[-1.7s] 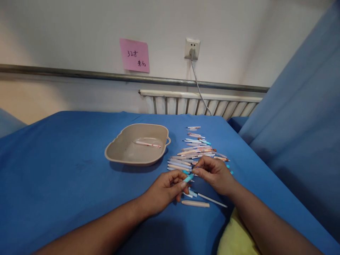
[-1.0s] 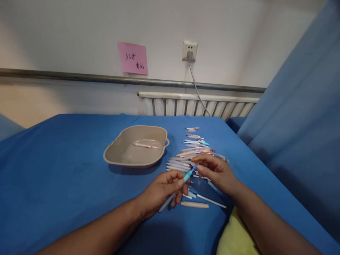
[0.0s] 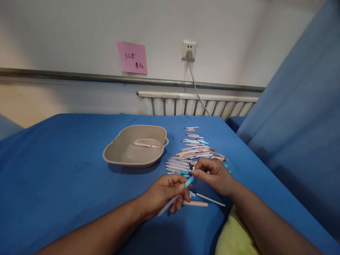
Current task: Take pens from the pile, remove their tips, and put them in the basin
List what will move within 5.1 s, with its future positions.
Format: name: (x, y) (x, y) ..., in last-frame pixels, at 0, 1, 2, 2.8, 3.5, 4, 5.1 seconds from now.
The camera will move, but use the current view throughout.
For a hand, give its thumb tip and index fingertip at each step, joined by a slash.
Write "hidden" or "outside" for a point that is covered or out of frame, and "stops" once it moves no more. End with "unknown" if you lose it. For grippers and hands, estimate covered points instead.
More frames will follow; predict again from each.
light blue pen with teal band and purple end: (177, 196) (176, 193) (177, 192) (175, 191) (174, 193) (174, 192) (177, 182)
left hand: (188, 184)/(190, 187) (187, 180)/(191, 185) (187, 179)/(190, 185) (184, 176)/(188, 179) (185, 178)/(185, 183) (184, 176)/(183, 181) (181, 173)/(181, 171)
right hand: (191, 173)/(198, 178) (195, 170)/(192, 168) (194, 165)/(193, 172) (194, 164)/(190, 162) (192, 167)/(187, 169) (195, 161)/(191, 156) (222, 141)/(219, 139)

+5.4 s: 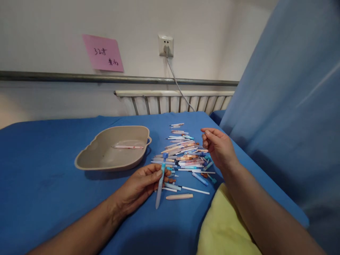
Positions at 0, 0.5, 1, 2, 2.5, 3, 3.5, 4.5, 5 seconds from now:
light blue pen with teal band and purple end: (161, 181) (154, 174) (121, 146) (130, 159) (126, 157) (122, 156) stops
white pen refill with dark tip: hidden hidden (162, 193) (162, 193) (162, 193) (162, 193) (166, 191) (156, 176) (168, 172)
left hand: (166, 173)/(167, 171) (157, 167)/(158, 166) (124, 137)/(127, 138) (129, 160)/(130, 154) unknown
right hand: (206, 132)/(203, 131) (199, 137)/(196, 136) (191, 142)/(188, 143) (187, 146)/(185, 147) (183, 151)/(182, 152) (179, 171)/(177, 174) (180, 171)/(179, 174) (188, 145)/(189, 148) (165, 174)/(169, 174)

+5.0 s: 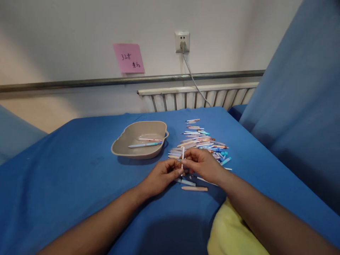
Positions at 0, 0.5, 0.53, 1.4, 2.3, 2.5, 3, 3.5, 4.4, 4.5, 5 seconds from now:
white pen refill with dark tip: (183, 160) (199, 148) (199, 148) (197, 147) (197, 146) (197, 146) (243, 121) (222, 129) (209, 137) (207, 139) (199, 145)
light blue pen barrel: (186, 182) (186, 182) (186, 182) (172, 172) (168, 171) (165, 167) (171, 169) (169, 169) stops
left hand: (186, 170)/(184, 174) (168, 171)/(172, 171) (168, 172)/(172, 172) (173, 174)/(175, 175) (171, 170)/(171, 172) (168, 167)/(166, 168) (175, 173)/(174, 174) (172, 171)/(172, 170) (171, 170)/(170, 173) (171, 171)/(171, 175) (169, 168)/(168, 167)
right hand: (180, 162)/(184, 162) (196, 143)/(199, 152) (196, 142)/(199, 151) (195, 142)/(199, 149) (195, 142)/(199, 149) (196, 141)/(200, 149) (245, 116)/(246, 125) (225, 124)/(226, 134) (209, 133)/(211, 141) (207, 135)/(209, 142) (200, 141)/(202, 144)

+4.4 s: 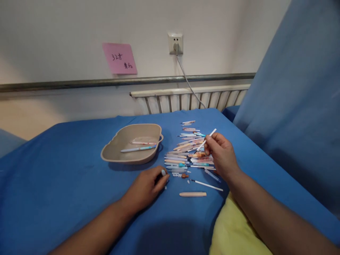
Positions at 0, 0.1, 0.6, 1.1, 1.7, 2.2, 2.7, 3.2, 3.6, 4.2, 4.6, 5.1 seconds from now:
white pen refill with dark tip: (206, 140) (204, 142) (197, 148) (194, 152) (192, 154) (191, 155) (185, 161) (192, 157) (191, 156) (186, 166) stops
light blue pen barrel: (164, 174) (164, 173) (164, 172) (169, 172) (168, 172) (168, 172) (164, 171) (162, 174) (160, 186) (153, 174) (154, 175) (159, 176)
left hand: (168, 176)/(167, 179) (169, 177)/(168, 181) (166, 174)/(165, 173) (170, 177)/(172, 172) (171, 178)/(172, 172) (171, 177)/(172, 173) (168, 174)/(169, 170) (165, 179)/(166, 177) (165, 190)/(167, 187) (167, 179)/(166, 182) (169, 181)/(167, 184) (172, 182)/(170, 186)
right hand: (207, 137)/(209, 144) (205, 138)/(206, 146) (197, 145)/(200, 148) (195, 149)/(198, 152) (193, 151)/(196, 155) (191, 153)/(194, 155) (186, 162)/(188, 162) (193, 153)/(194, 156) (192, 151)/(196, 156) (186, 165)/(186, 167) (184, 170)/(184, 171) (183, 164)/(185, 168)

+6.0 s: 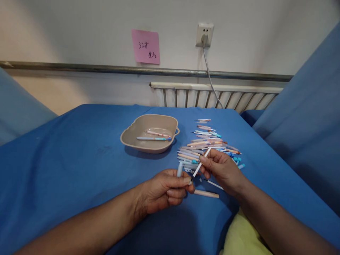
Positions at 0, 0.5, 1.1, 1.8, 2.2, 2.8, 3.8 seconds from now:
white pen refill with dark tip: (201, 164) (209, 155) (209, 155) (208, 162) (207, 163) (207, 163) (215, 150)
light blue pen barrel: (180, 171) (176, 170) (167, 168) (166, 161) (167, 161) (167, 161) (171, 164)
left hand: (193, 183)/(189, 187) (192, 182)/(193, 179) (186, 174)/(183, 173) (181, 166)/(178, 167) (182, 167)/(179, 169) (184, 168)/(179, 169) (182, 169)/(176, 174)
right hand: (200, 159)/(202, 165) (211, 149)/(212, 157) (211, 151)/(211, 156) (207, 163)/(206, 163) (207, 166)/(206, 164) (207, 165)/(205, 164) (215, 148)/(215, 153)

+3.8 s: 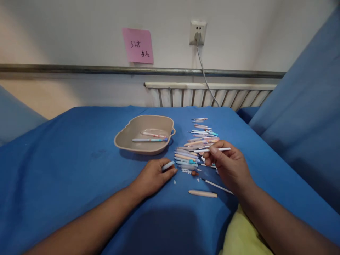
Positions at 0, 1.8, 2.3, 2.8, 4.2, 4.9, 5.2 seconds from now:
white pen refill with dark tip: (211, 150) (210, 150) (206, 150) (202, 156) (202, 159) (190, 170) (190, 171)
light blue pen barrel: (167, 166) hidden (177, 171) (162, 158) (163, 159) (160, 169) (160, 169)
right hand: (211, 148)/(212, 153) (208, 148)/(208, 151) (206, 149)/(207, 153) (203, 154)/(205, 158) (201, 158)/(202, 162) (192, 169)/(194, 178) (192, 170)/(192, 181)

